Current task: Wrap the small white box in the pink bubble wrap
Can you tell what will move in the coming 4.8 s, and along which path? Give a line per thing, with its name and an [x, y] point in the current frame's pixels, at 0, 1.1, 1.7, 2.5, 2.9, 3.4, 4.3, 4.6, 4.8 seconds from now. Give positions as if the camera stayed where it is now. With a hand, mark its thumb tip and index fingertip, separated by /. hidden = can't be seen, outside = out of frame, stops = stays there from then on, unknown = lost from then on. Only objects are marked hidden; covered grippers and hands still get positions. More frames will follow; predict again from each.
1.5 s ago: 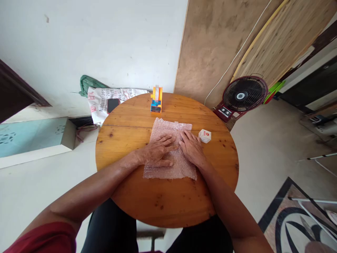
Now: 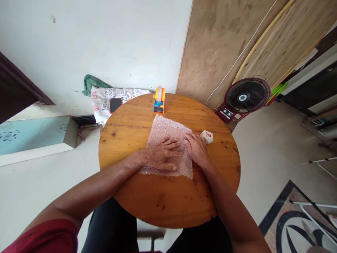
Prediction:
small white box: [207, 137] [205, 136] [199, 141] [178, 146] [184, 140] [175, 142] [172, 142] stops
left hand: [176, 171]/[184, 155] [176, 171]/[184, 155] [175, 171]/[184, 155] [175, 170]/[181, 158] [175, 163]/[182, 153] [166, 142]/[169, 142] [160, 141]/[171, 132] stops
right hand: [187, 141]/[184, 135] [200, 139]/[203, 128] [201, 139]/[195, 133] [180, 143]/[176, 140] [185, 137]/[184, 134] [175, 150]/[176, 135] [176, 148]/[174, 138] stops

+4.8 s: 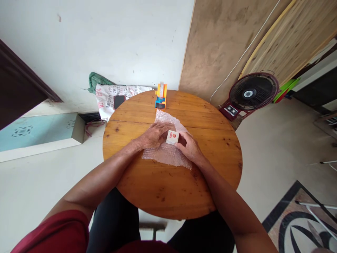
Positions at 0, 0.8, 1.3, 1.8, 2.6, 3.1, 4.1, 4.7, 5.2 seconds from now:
pink bubble wrap sheet: [167, 142] [168, 141] [169, 139] [168, 136] [169, 133] [170, 132] [173, 136] stops
left hand: [161, 137]/[173, 129] [170, 142]/[173, 140] [172, 142]/[175, 140] [175, 142]/[176, 139] [168, 145]/[174, 142] [171, 142]/[172, 141] [171, 141]/[170, 141] [175, 138]/[166, 140] [175, 139]/[166, 140]
right hand: [176, 144]/[175, 134] [169, 166]/[173, 161] [176, 154]/[172, 159] [177, 147]/[175, 150] [182, 141]/[181, 145] [175, 150]/[175, 132] [181, 141]/[182, 143] [181, 139]/[183, 143] [183, 140]/[179, 136]

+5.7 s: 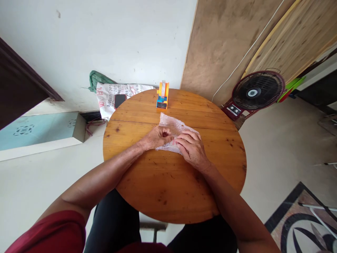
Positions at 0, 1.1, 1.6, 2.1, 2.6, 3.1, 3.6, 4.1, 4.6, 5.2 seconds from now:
pink bubble wrap sheet: [175, 135] [172, 135] [172, 136] [180, 135] [182, 134] [186, 138] [184, 138] stops
left hand: [174, 139]/[169, 141] [163, 139]/[155, 129] [163, 139]/[156, 140] [175, 136]/[172, 139] [178, 145]/[179, 148] [176, 145]/[180, 144] stops
right hand: [178, 145]/[173, 143] [177, 145]/[175, 144] [177, 145]/[175, 145] [177, 145]/[174, 145] [180, 146]/[180, 138] [192, 139]/[189, 140] [195, 137]/[196, 139] [184, 144]/[185, 136] [185, 142]/[187, 143] [185, 144]/[190, 148]

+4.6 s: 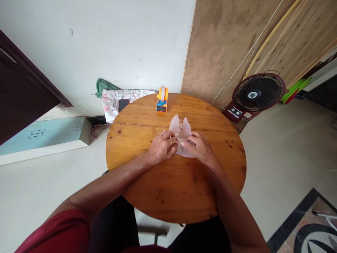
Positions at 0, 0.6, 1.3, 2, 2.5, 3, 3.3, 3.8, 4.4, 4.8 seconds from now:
left hand: [175, 145]/[177, 144] [175, 145]/[177, 144] [177, 146]/[178, 145] [175, 147]/[178, 145] [174, 147]/[177, 141] [178, 144]/[174, 143] [178, 145]/[174, 146] [177, 147]/[174, 147] [178, 151]/[180, 142] [178, 151]/[181, 135]
right hand: [183, 143]/[185, 144] [184, 145]/[189, 149] [182, 140]/[185, 141] [180, 149]/[179, 131] [181, 149]/[176, 134] [178, 150]/[174, 133] [177, 152]/[175, 132] [184, 143]/[183, 143] [186, 140]/[186, 142] [185, 140]/[183, 139]

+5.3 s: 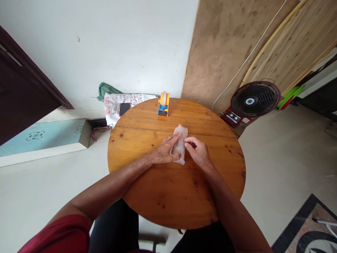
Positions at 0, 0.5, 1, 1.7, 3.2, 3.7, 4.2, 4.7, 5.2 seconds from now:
left hand: [179, 156]/[182, 134] [179, 155]/[183, 132] [179, 155]/[182, 142] [180, 155]/[181, 146] [179, 155]/[182, 147] [179, 155]/[182, 147] [179, 156]/[182, 149] stops
right hand: [187, 144]/[184, 143] [183, 144]/[178, 138] [183, 142]/[178, 138] [184, 134]/[188, 130] [185, 131]/[183, 127] [186, 130]/[186, 129] [187, 133]/[189, 134] [186, 133]/[185, 132] [187, 131]/[185, 135]

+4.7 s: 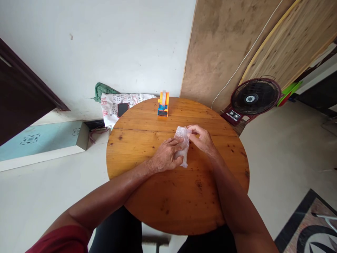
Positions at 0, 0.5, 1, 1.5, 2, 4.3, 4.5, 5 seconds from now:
right hand: [188, 134]/[187, 133] [189, 132]/[187, 136] [188, 133]/[185, 129] [192, 128]/[190, 123] [182, 137]/[184, 138] [182, 134]/[181, 134] [183, 134]/[182, 134] [182, 136]/[183, 137]

